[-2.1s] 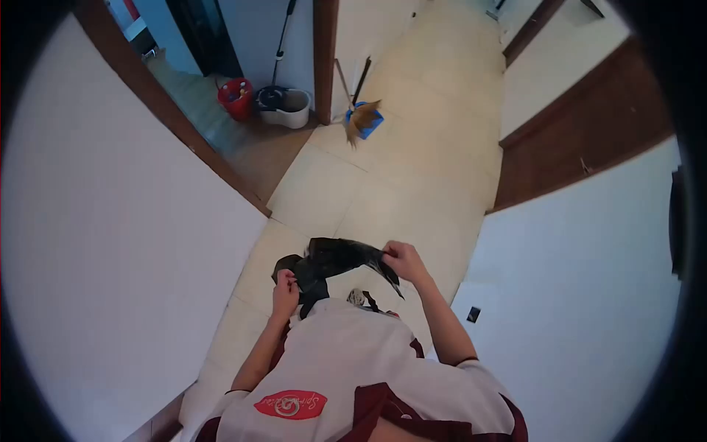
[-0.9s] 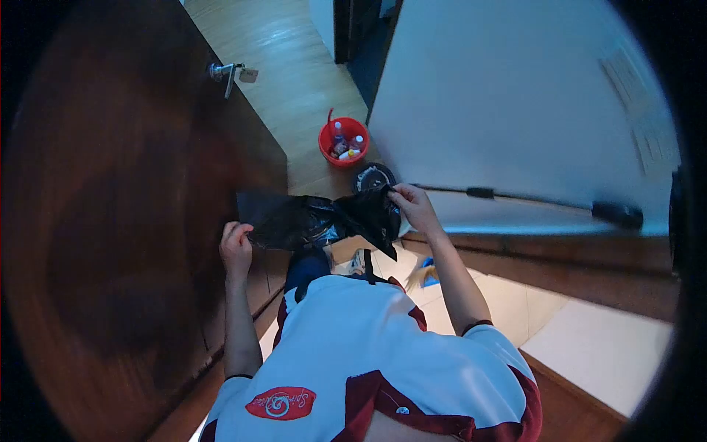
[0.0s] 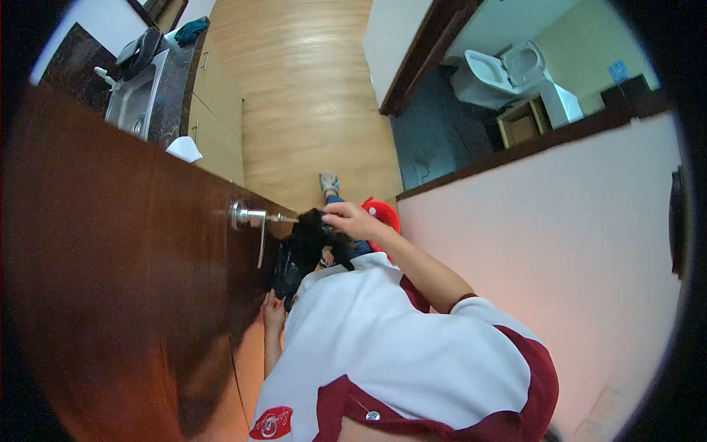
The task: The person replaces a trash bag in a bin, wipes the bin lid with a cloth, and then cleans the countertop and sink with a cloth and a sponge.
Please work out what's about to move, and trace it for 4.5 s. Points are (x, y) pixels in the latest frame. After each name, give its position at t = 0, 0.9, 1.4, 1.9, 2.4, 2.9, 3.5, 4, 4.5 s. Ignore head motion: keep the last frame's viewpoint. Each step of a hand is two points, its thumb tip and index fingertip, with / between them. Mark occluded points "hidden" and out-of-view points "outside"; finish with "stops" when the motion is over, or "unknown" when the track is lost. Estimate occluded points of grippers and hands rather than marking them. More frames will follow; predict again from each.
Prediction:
black trash bag: (302, 245) (329, 30) outside outside outside outside outside outside outside
left hand: (282, 299)/(273, 291) (326, 31)/(325, 32) outside outside outside outside outside outside (203, 7)/(200, 7)
right hand: (320, 217)/(328, 224) (325, 22)/(329, 27) outside outside outside outside outside outside outside

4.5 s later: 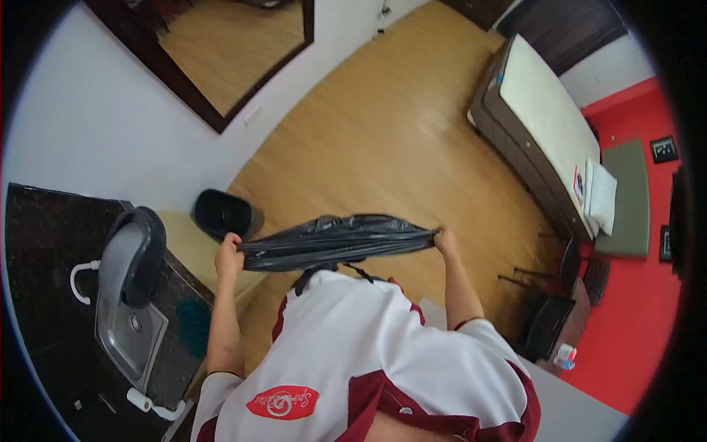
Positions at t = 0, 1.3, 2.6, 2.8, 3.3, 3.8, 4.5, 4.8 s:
black trash bag: (340, 241) (295, 156) (269, 191) (264, 194) (261, 191) (262, 199) (280, 208) (270, 202)
black plastic trash bin: (226, 215) (217, 208) (248, 182) stops
left hand: (239, 250)/(236, 242) (231, 218)/(232, 219) (266, 207)/(258, 209) (248, 228)/(246, 230) (244, 202)/(242, 211) (234, 216)/(237, 213) (247, 234)/(240, 235) (243, 225)/(240, 221)
right hand: (437, 232)/(435, 228) (334, 130)/(335, 124) (288, 207)/(283, 205) (281, 188)/(275, 183) (287, 187)/(288, 190) (317, 181)/(319, 189) (313, 175)/(311, 167) (287, 181)/(283, 178)

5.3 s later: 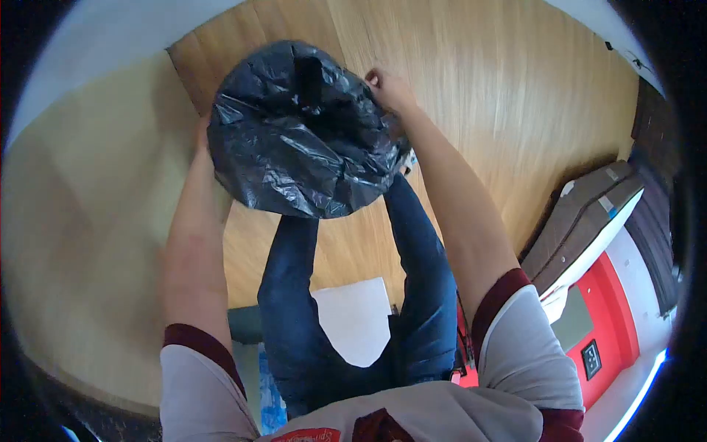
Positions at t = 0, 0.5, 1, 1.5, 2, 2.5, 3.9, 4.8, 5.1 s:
black trash bag: (306, 127) (305, 127) (317, 127) (304, 122) (296, 130) (308, 136) (338, 141) (341, 136) (337, 134)
black plastic trash bin: hidden hidden hidden (357, 118) (354, 124) (388, 139) (454, 148) stops
left hand: (204, 106)/(215, 109) (259, 163)/(263, 164) (291, 75)/(251, 44) (368, 149)/(363, 136) (360, 162)/(356, 152) (363, 172)/(359, 163) (380, 167)/(378, 164) (389, 162)/(390, 153) (394, 169)/(399, 168)
right hand: (358, 82)/(367, 78) (408, 129)/(408, 125) (430, 123)/(427, 119) (417, 171)/(416, 166) (382, 176)/(380, 165) (370, 184)/(372, 181) (392, 152)/(382, 159) (399, 148)/(390, 157) (383, 139)/(385, 154)

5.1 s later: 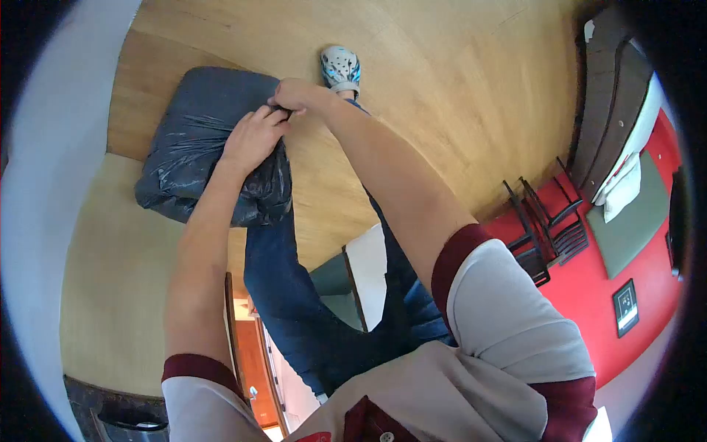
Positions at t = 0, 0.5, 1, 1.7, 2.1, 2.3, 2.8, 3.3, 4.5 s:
black trash bag: (204, 149) (215, 137) (216, 129) (215, 132) (212, 130) (210, 129) (209, 130) (209, 138) (118, 403)
black plastic trash bin: (212, 135) (212, 135) (212, 135) (212, 135) (212, 135) (212, 135) (207, 117) (181, 162) (120, 404)
left hand: (276, 135)/(285, 127) (292, 132)/(297, 126) (298, 115)/(288, 120) (289, 116)/(292, 112) (283, 111)/(291, 108) (284, 114)/(286, 109) (293, 101)/(293, 98) (365, 108)/(350, 73) (215, 354)/(213, 335)
right hand: (267, 103)/(285, 111) (292, 111)/(297, 110) (303, 117)/(304, 117) (297, 117)/(299, 109) (296, 116)/(298, 116) (292, 119)/(292, 115) (298, 113)/(292, 116) (294, 120)/(294, 96) (154, 422)/(138, 385)

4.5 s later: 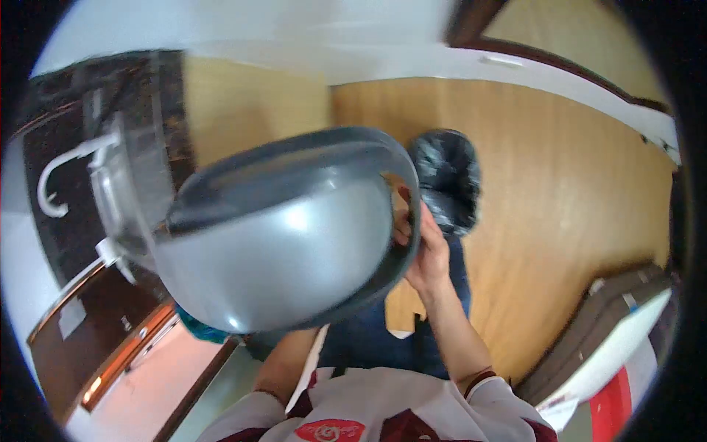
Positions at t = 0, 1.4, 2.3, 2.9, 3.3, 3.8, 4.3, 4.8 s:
black plastic trash bin: (446, 182) hidden hidden (364, 140) (337, 175) stops
gray swing-top bin lid: (287, 230) (452, 184) (451, 183) (355, 126) (339, 134) stops
left hand: (339, 258)/(346, 249) (421, 228)/(419, 226) (419, 204)/(415, 198) (326, 171)/(328, 168) (361, 292)/(353, 274) (334, 330)/(321, 300) (291, 356)/(290, 347) (249, 366)/(255, 366)
right hand: (422, 214)/(402, 192) (448, 125)/(448, 123) (484, 190)/(483, 188) (390, 125)/(394, 121) (422, 235)/(428, 229) (355, 326)/(363, 315) (301, 360)/(305, 350) (207, 344)/(207, 338)

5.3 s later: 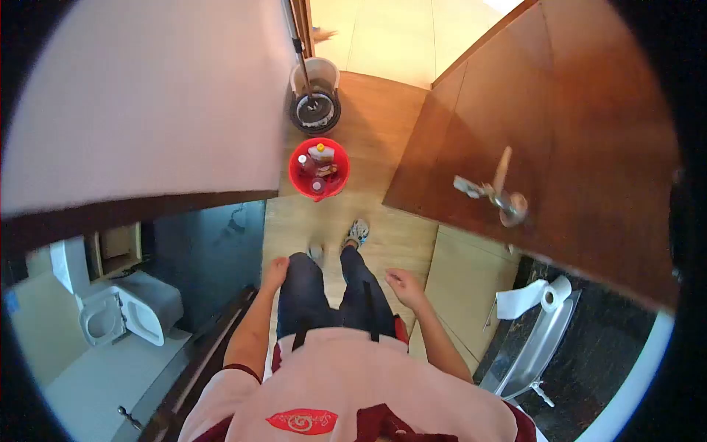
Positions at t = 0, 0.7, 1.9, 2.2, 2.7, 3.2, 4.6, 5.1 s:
red cloth: hidden hidden (382, 428) outside outside outside (465, 393) (473, 388)
left hand: (287, 259)/(285, 261) (312, 182)/(312, 181) (373, 424)/(378, 421) outside outside (430, 439)/(429, 435) (459, 382)/(451, 376) (461, 382)/(453, 376)
right hand: (389, 278)/(389, 272) (367, 379)/(366, 388) (373, 441)/outside outside outside outside (457, 397)/(465, 394) (465, 391)/(472, 389)

